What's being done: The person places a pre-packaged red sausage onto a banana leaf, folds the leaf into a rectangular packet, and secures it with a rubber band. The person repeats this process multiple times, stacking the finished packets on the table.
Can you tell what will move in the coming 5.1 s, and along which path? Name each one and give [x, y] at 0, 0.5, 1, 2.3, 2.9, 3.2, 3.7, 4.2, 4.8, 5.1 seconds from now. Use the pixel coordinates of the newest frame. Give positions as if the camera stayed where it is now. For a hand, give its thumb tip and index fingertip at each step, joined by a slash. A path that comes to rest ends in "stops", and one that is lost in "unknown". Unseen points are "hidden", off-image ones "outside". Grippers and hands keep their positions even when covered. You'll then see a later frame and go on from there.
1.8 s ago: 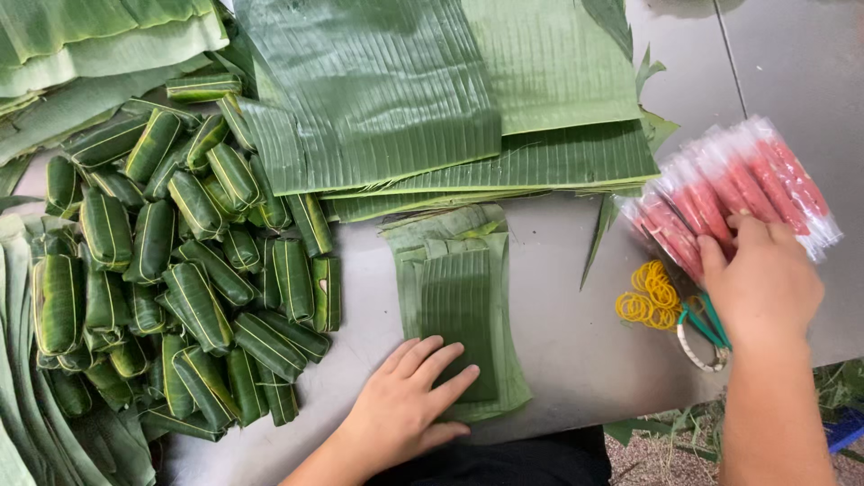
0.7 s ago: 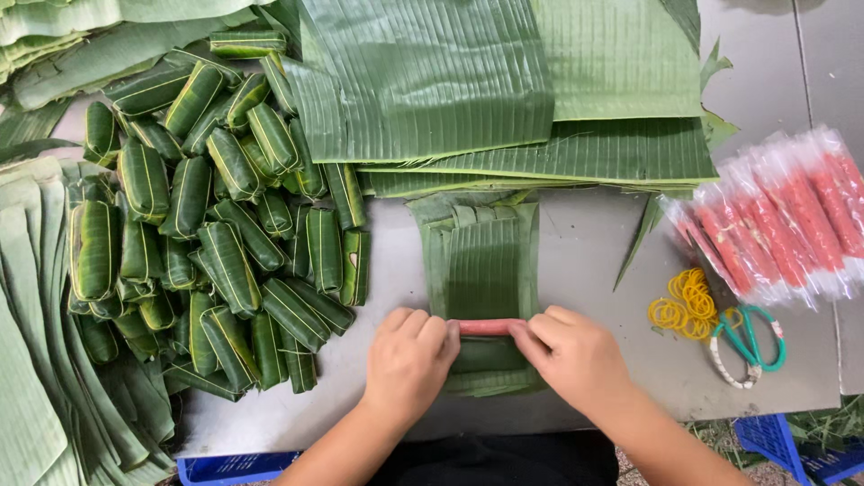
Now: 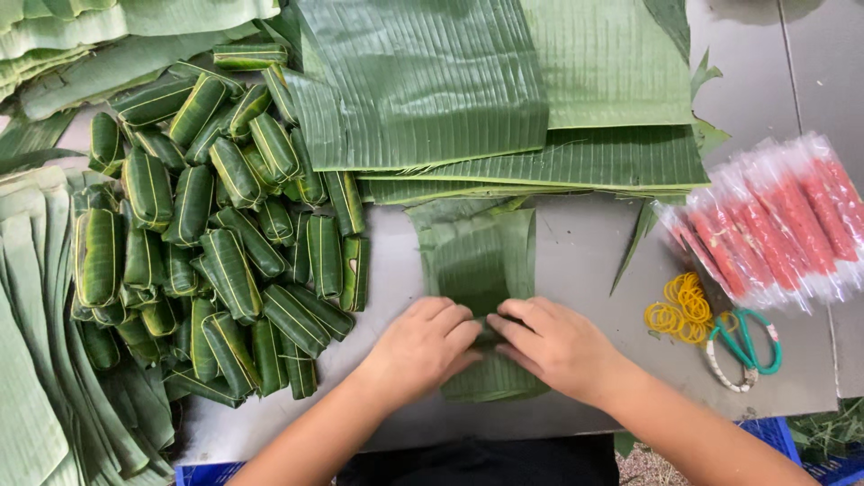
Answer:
banana leaf wrapper packet: [482, 317] [479, 300] [468, 279] [478, 314] [476, 270] [471, 256] [482, 332] [476, 323] [498, 357] [516, 380]
left hand: [473, 358]/[473, 332] [467, 329]/[469, 312] [466, 412]/[477, 375] [474, 335]/[468, 309] [466, 284]/[460, 264] [462, 281]/[458, 236] [492, 350]/[497, 302] [481, 320]/[465, 284] [502, 373]/[506, 303] [480, 386]/[535, 334]
right hand: [504, 351]/[496, 322] [495, 321]/[485, 292] [490, 302]/[478, 270] [493, 335]/[491, 306] [486, 285]/[488, 260] [488, 276]/[483, 243] [495, 311]/[485, 265] [473, 376]/[459, 316] [512, 380]/[489, 323] [499, 379]/[493, 367]

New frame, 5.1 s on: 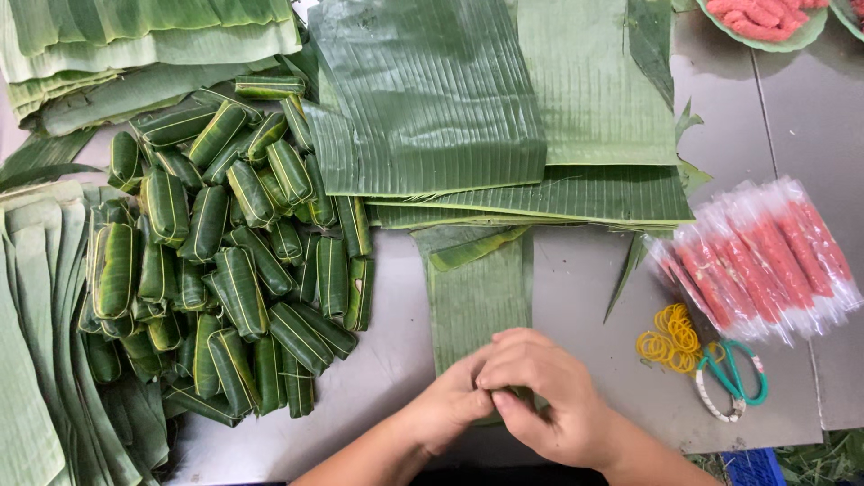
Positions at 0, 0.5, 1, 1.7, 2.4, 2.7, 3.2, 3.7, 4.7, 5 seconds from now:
banana leaf wrapper packet: [510, 394] [493, 367] [541, 412] [512, 403] [468, 371] [451, 381] [491, 399] [454, 352] [470, 376] [416, 413]
yellow rubber band: hidden hidden hidden hidden [496, 362] [499, 386] [502, 337] [497, 353] [486, 387] [430, 411]
left hand: [477, 398]/[527, 352] [493, 431]/[474, 318] [519, 467]/[523, 348] [512, 467]/[501, 343] [462, 432]/[485, 324] [425, 438]/[479, 333] [481, 451]/[475, 342] [442, 358]/[468, 304] [482, 433]/[468, 311] [410, 481]/[423, 347]
right hand: [495, 392]/[489, 380] [527, 362]/[523, 327] [542, 355]/[530, 363] [679, 343]/[682, 332] [503, 371]/[501, 366] [527, 333]/[522, 355] [539, 348]/[526, 354] [477, 421]/[481, 407] [486, 373]/[465, 336] [458, 336]/[443, 348]

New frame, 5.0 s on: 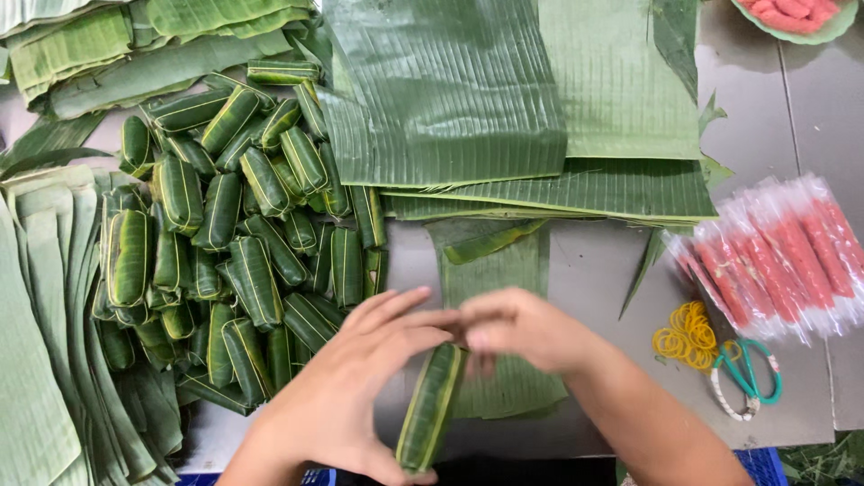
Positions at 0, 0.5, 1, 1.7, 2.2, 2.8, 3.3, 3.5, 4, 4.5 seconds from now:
banana leaf wrapper packet: [431, 405] [290, 247] [299, 255] stops
large banana leaf sheet: [445, 89] [439, 87] [408, 187] [514, 179] [672, 121] [605, 90] stops
banana leaf wrapper packet: hidden hidden hidden hidden [187, 305] [522, 256] [517, 384] [515, 390] [512, 315] [496, 306]
red sausage in clear wrapper: hidden hidden hidden hidden hidden hidden hidden hidden [716, 260] [487, 316]
left hand: [424, 473]/[438, 339] [308, 313]/[293, 254] [367, 252]/[396, 244] [454, 262]/[464, 236] [187, 291]/[203, 261] [495, 312]/[466, 254] [478, 311]/[520, 329] [508, 328]/[522, 334] [495, 388]/[514, 349] [505, 342]/[506, 335]
right hand: [470, 328]/[454, 340] [414, 160]/[423, 147] [484, 284]/[461, 248] [602, 282]/[597, 247] [650, 173]/[632, 175] [492, 360]/[487, 326] [523, 405]/[505, 353] [584, 472]/[559, 409] [725, 274]/[737, 279] [517, 354]/[522, 337]

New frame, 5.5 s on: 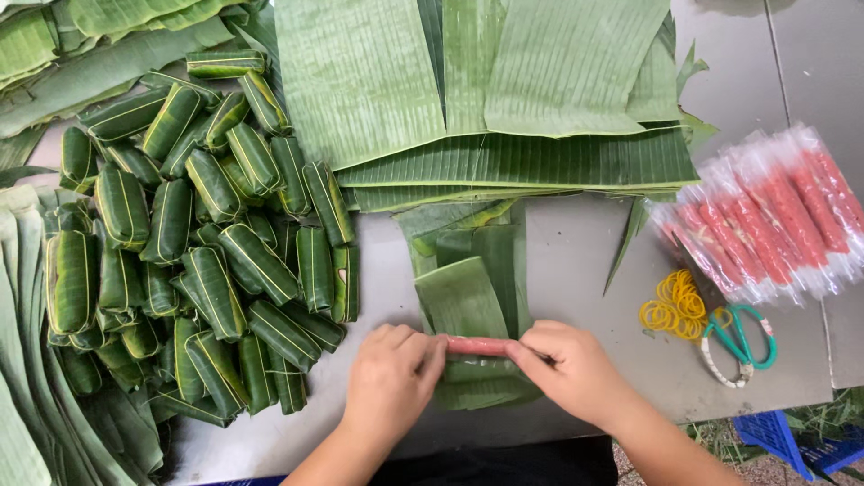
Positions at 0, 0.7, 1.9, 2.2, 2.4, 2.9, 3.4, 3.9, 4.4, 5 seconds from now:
banana leaf wrapper packet: [463, 313] [473, 312] [464, 338] [480, 341] [481, 334] [485, 339] [476, 302] [473, 277] [478, 291] [473, 354]
left hand: [444, 343]/[433, 347] [463, 357]/[465, 328] [469, 427]/[476, 388] [463, 364]/[467, 344] [465, 336]/[460, 317] [472, 343]/[465, 326] [467, 312]/[459, 293] [459, 302]/[453, 272] [479, 307]/[467, 267] [481, 367]/[476, 327]
right hand: [512, 350]/[530, 362] [495, 354]/[488, 327] [495, 365]/[481, 332] [499, 375]/[493, 340] [496, 358]/[509, 331] [498, 348]/[497, 323] [491, 316]/[486, 289] [505, 316]/[485, 284] [502, 306]/[495, 264] [486, 410]/[461, 342]

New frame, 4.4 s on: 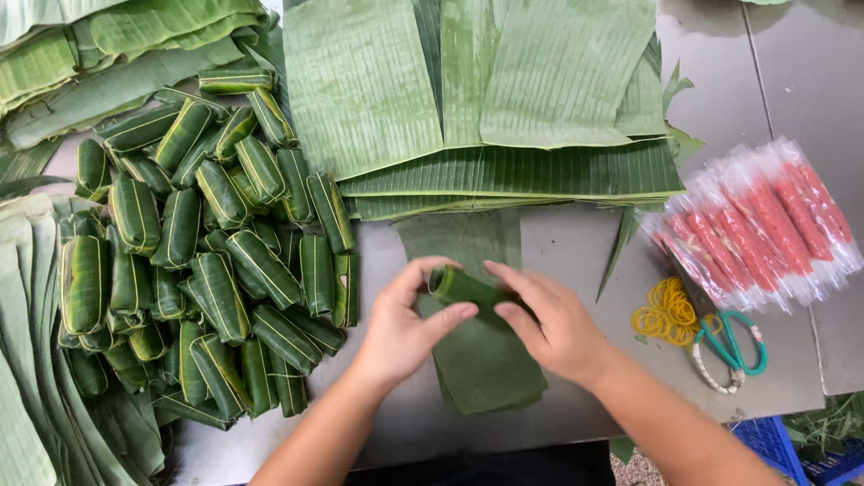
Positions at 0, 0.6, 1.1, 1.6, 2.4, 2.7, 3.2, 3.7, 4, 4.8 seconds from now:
banana leaf wrapper packet: [473, 293] [467, 353] [474, 363] [468, 386] [494, 385] [511, 398] [540, 412] [487, 383] [502, 386] [459, 347]
yellow rubber band: hidden hidden hidden hidden hidden hidden hidden hidden [605, 342] [465, 353]
left hand: [476, 311]/[464, 273] [478, 370]/[474, 332] [480, 442]/[463, 297] [477, 412]/[485, 332] [485, 405]/[506, 352] [492, 447]/[508, 353] [530, 447]/[516, 345] [490, 445]/[472, 318] [499, 457]/[497, 330] [469, 405]/[445, 291]
right hand: [498, 311]/[491, 271] [482, 411]/[457, 344] [499, 421]/[479, 349] [481, 427]/[464, 384] [492, 421]/[493, 377] [522, 370]/[504, 363] [532, 367]/[509, 356] [676, 326]/[678, 316] [618, 340]/[621, 329] [483, 413]/[499, 411]

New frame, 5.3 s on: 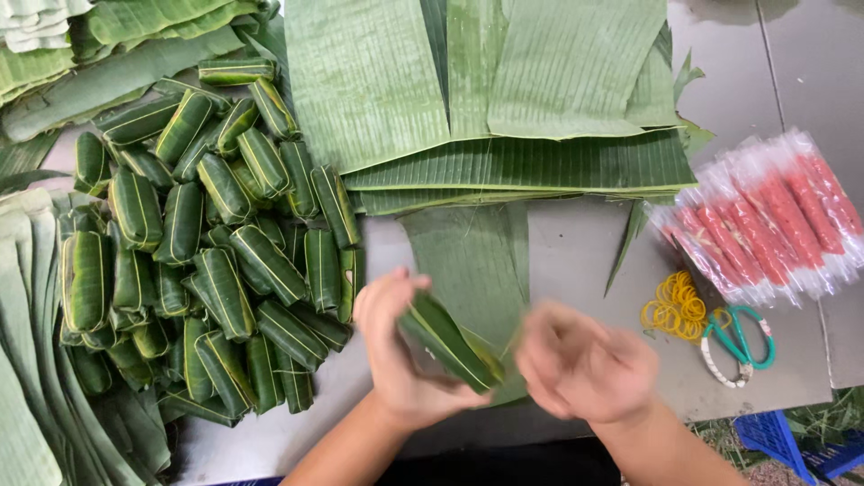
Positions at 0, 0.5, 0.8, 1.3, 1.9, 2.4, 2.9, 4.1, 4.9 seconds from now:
large banana leaf sheet: [575, 63] [575, 63] [575, 63] [582, 58] [438, 194] [200, 217] [546, 291] [432, 265] [485, 302]
banana leaf wrapper packet: [452, 340] [485, 325] [478, 401] [153, 254] [158, 260] stops
yellow rubber band: [459, 351] [486, 329] [508, 394] hidden hidden hidden hidden hidden hidden
left hand: [491, 380]/[397, 288] [511, 383]/[458, 272] [483, 470]/[497, 327] [213, 335]/[177, 263] [420, 289]/[430, 266] [295, 261]/[324, 258] [499, 335]/[509, 310] [415, 289]/[413, 249] [504, 407]/[500, 342]
right hand: [613, 332]/[537, 339] [505, 389]/[487, 330] [514, 340]/[488, 354] [527, 142]/[526, 110] [500, 324]/[535, 269] [704, 228]/[669, 231] [547, 284]/[532, 261] [667, 466]/[658, 436] [634, 287]/[651, 286]

